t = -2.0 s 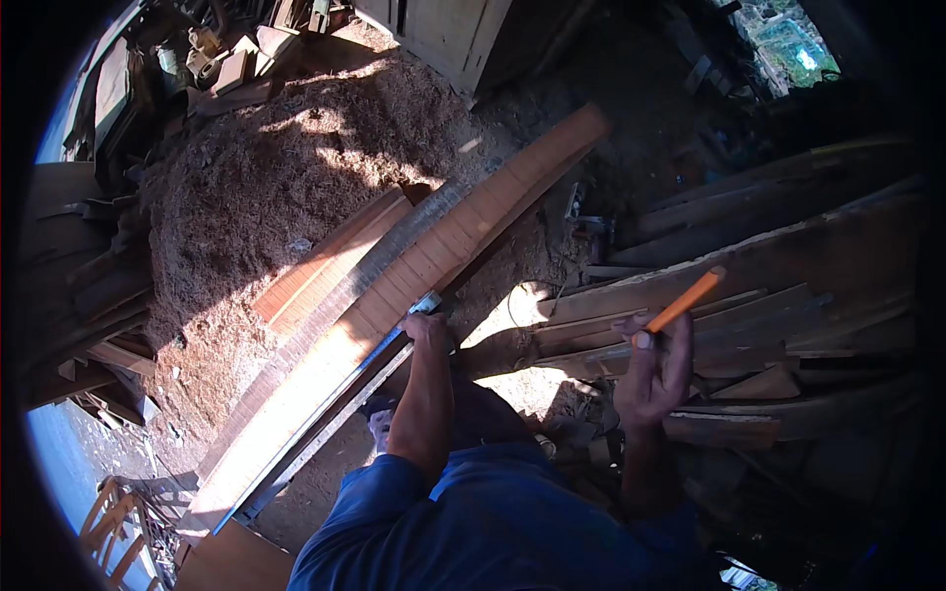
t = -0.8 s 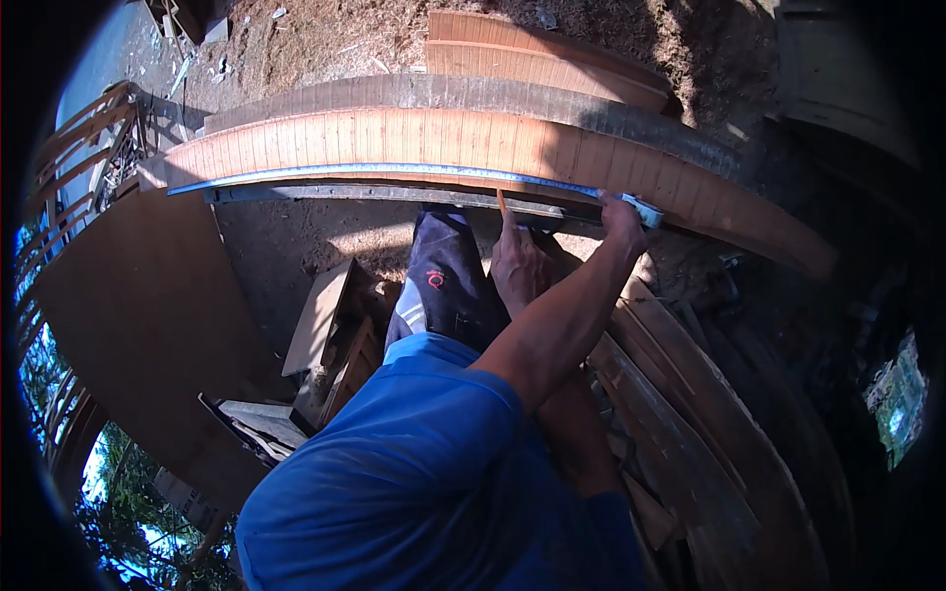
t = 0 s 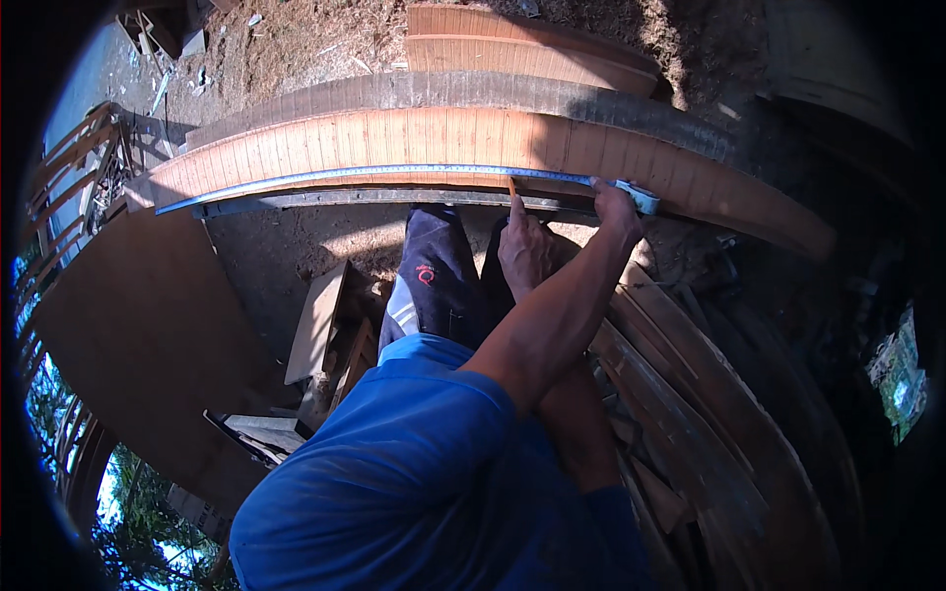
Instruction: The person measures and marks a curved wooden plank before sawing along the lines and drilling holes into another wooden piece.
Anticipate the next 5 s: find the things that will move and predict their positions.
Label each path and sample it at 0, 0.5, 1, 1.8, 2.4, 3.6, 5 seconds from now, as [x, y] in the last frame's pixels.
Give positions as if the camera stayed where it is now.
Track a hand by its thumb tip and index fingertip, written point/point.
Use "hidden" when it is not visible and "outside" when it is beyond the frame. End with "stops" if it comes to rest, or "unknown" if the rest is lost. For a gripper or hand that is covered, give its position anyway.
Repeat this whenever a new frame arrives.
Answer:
tape measure with blue blade: [637, 197] [629, 198] [617, 194] [349, 344] [463, 211] [461, 194] [523, 259]
orange pencil: [513, 191] [510, 190] [530, 217] [558, 258] [672, 212] hidden [772, 298]
left hand: [589, 177]/[622, 176] [589, 179]/[623, 178] [574, 174]/[607, 171] [319, 329]/[333, 328] [470, 220]/[456, 221] [482, 200]/[464, 203] [530, 278]/[521, 260]
right hand: [510, 223]/[519, 196] [505, 240]/[517, 212] [519, 310]/[527, 281] [570, 275]/[559, 255] [668, 221]/[658, 223] [767, 257]/[764, 261] [740, 326]/[742, 283]

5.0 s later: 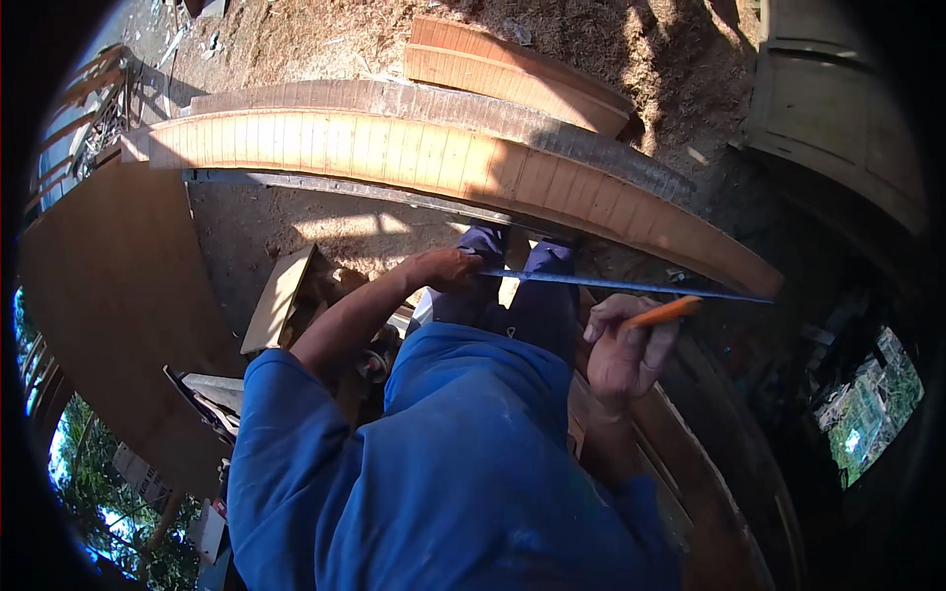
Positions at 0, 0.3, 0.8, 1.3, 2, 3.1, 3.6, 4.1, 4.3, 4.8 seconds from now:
tape measure with blue blade: [473, 263] [481, 282] [444, 308] hidden hidden hidden hidden hidden hidden hidden
orange pencil: [661, 312] outside hidden hidden hidden hidden hidden hidden hidden hidden
long reddish wooden plank: [458, 163] [458, 163] [458, 163] [458, 163] [458, 163] [551, 182] [640, 223] [696, 251] stops
grey triangular carpenter's square: hidden hidden hidden [231, 440] [226, 407] [194, 348] [530, 194] [651, 230] [657, 236] [685, 249]
left hand: [476, 280]/[472, 264] [478, 296]/[485, 281] [445, 313]/[441, 296] [304, 374]/[277, 368] [237, 407]/[241, 417] [206, 370]/[197, 361] [495, 212]/[474, 169] [613, 233]/[603, 194] [618, 236]/[609, 197] [645, 239]/[640, 208]
right hand: [629, 331]/[633, 297] outside unknown

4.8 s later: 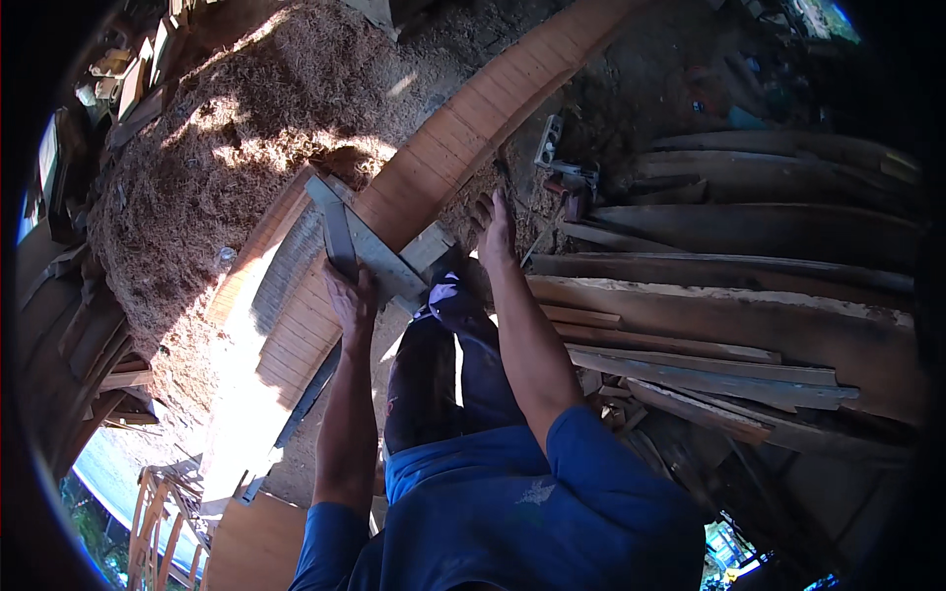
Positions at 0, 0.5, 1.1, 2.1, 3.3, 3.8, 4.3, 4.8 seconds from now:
long reddish wooden plank: [406, 189] [384, 212] [405, 166] [389, 190] [413, 184] stops
grey triangular carpenter's square: [356, 248] [310, 304] [280, 318] [378, 236] [387, 226] [352, 259] [351, 270] [363, 266]
white power strip: [548, 140] [548, 140] [548, 140] [548, 140] [548, 140] [553, 137] [526, 169] [520, 155]
left hand: [366, 268]/[336, 260] [318, 323]/[286, 311] [291, 329]/[263, 329] [357, 279]/[316, 266] [381, 250]/[323, 221] [371, 267]/[309, 233] [367, 278]/[301, 248] [376, 283]/[310, 257]
right hand: [492, 191]/[485, 187] [464, 154]/[469, 144] [423, 183]/[426, 178] [420, 242]/[427, 231] [475, 216]/[468, 208] [544, 147]/[549, 141] [510, 200]/[520, 189] [505, 189]/[499, 189]

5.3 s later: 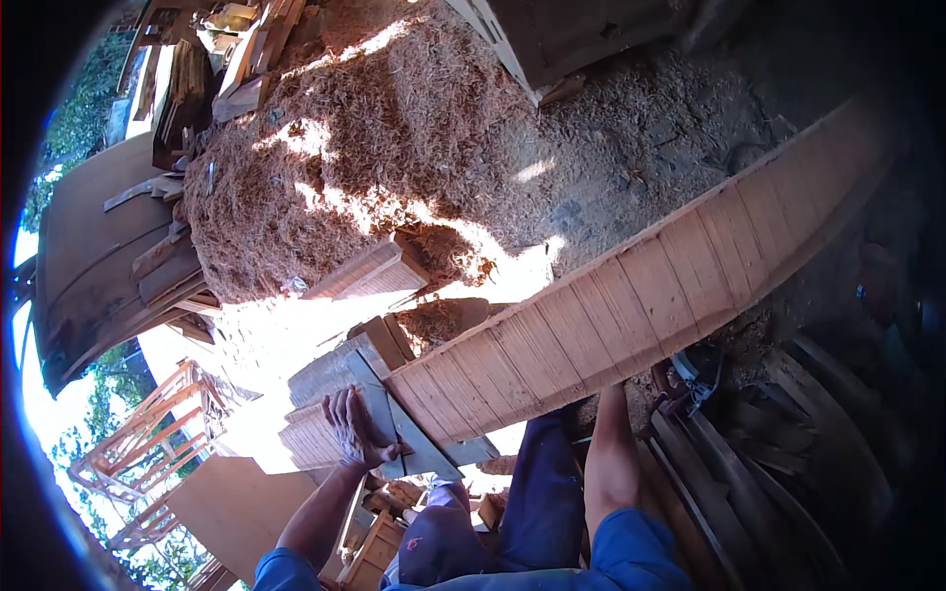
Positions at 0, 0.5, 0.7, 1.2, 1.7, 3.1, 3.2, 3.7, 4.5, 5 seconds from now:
grey triangular carpenter's square: [390, 421] [395, 429] [389, 427] [374, 434] [405, 413] stops
white power strip: [498, 167] [405, 36] stops
red and grey circular saw: [684, 378] [684, 378] [684, 378] [681, 369] [675, 388] [482, 524] [483, 522] [480, 520] [475, 516] [466, 512]
left hand: [403, 452]/[350, 393] [406, 452]/[353, 395] [404, 451]/[351, 392] [397, 457]/[337, 397] [410, 443]/[355, 386] [415, 423]/[364, 373] stops
right hand: [601, 341]/[607, 331] [573, 356]/[582, 333] [647, 381]/[657, 368] [652, 374]/[660, 358] [646, 382]/[661, 372] [494, 555]/[500, 538] [494, 555]/[501, 536] [491, 554]/[498, 535] [486, 552]/[492, 536] [479, 547]/[484, 532]

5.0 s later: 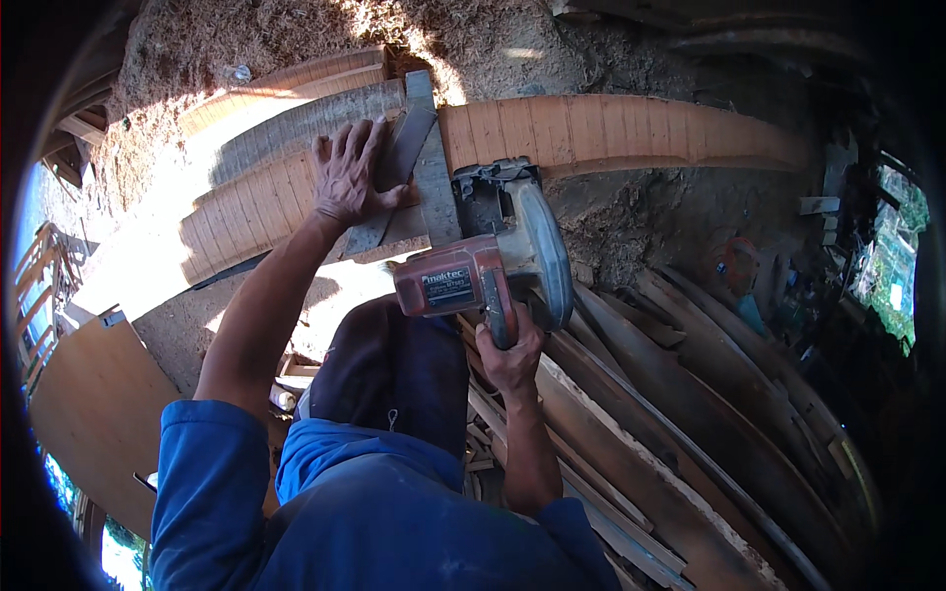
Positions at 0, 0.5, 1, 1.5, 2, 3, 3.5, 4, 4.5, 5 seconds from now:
grey triangular carpenter's square: [414, 167] [421, 164] [429, 166] [439, 160] [443, 152] [466, 110] [451, 117] [456, 201] [415, 180] [331, 216]
red and grey circular saw: [495, 263] [486, 247] [481, 232] [472, 201] [469, 179] [461, 160] [455, 151] [450, 100] [634, 223] [603, 256]
left hand: [407, 190]/[379, 119] [409, 192]/[381, 120] [405, 191]/[383, 121] [406, 194]/[387, 121] [411, 190]/[384, 120] [417, 175]/[403, 124] [412, 185]/[396, 130] [390, 174]/[391, 137] [415, 203]/[381, 128] [390, 209]/[357, 140]
right hand: [484, 325]/[495, 302] [482, 309]/[491, 290] [482, 295]/[489, 277] [480, 274]/[488, 260] [481, 247]/[490, 236] [499, 215]/[506, 185] [489, 203]/[495, 176] [468, 141]/[482, 110] [621, 257]/[635, 239] [579, 239]/[588, 221]

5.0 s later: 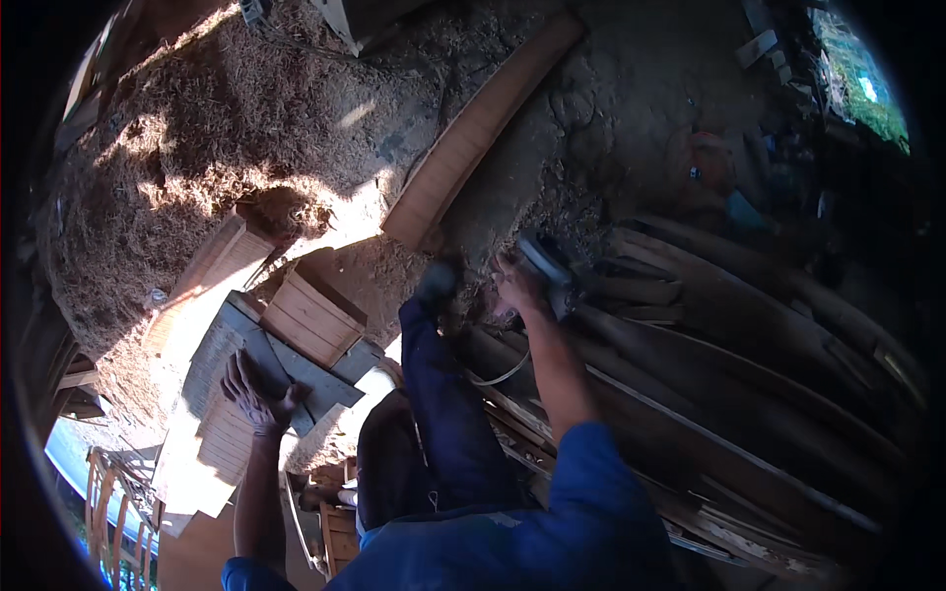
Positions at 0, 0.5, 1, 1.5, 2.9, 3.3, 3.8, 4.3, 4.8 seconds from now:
long reddish wooden plank: [251, 377] [251, 377] [251, 377] [251, 377] [289, 416] [81, 359] [666, 38] [693, 90] [696, 20]
grey triangular carpenter's square: [288, 369] [265, 446] [300, 394] [359, 315] [129, 232] stops
red and grey circular saw: [525, 281] [546, 254] [524, 250] stops
left hand: [299, 383]/[239, 352] [297, 414]/[230, 376] [301, 393]/[238, 357] [302, 385]/[248, 347] [208, 497]/[214, 470] unknown
right hand: [497, 272]/[497, 248] [512, 249]/[516, 236] [468, 291]/[461, 277] [385, 354]/[379, 352] [393, 308]/[410, 299] [467, 337]/[457, 332] [435, 331]/[409, 327] [573, 232]/[542, 221] [484, 214]/[475, 222]

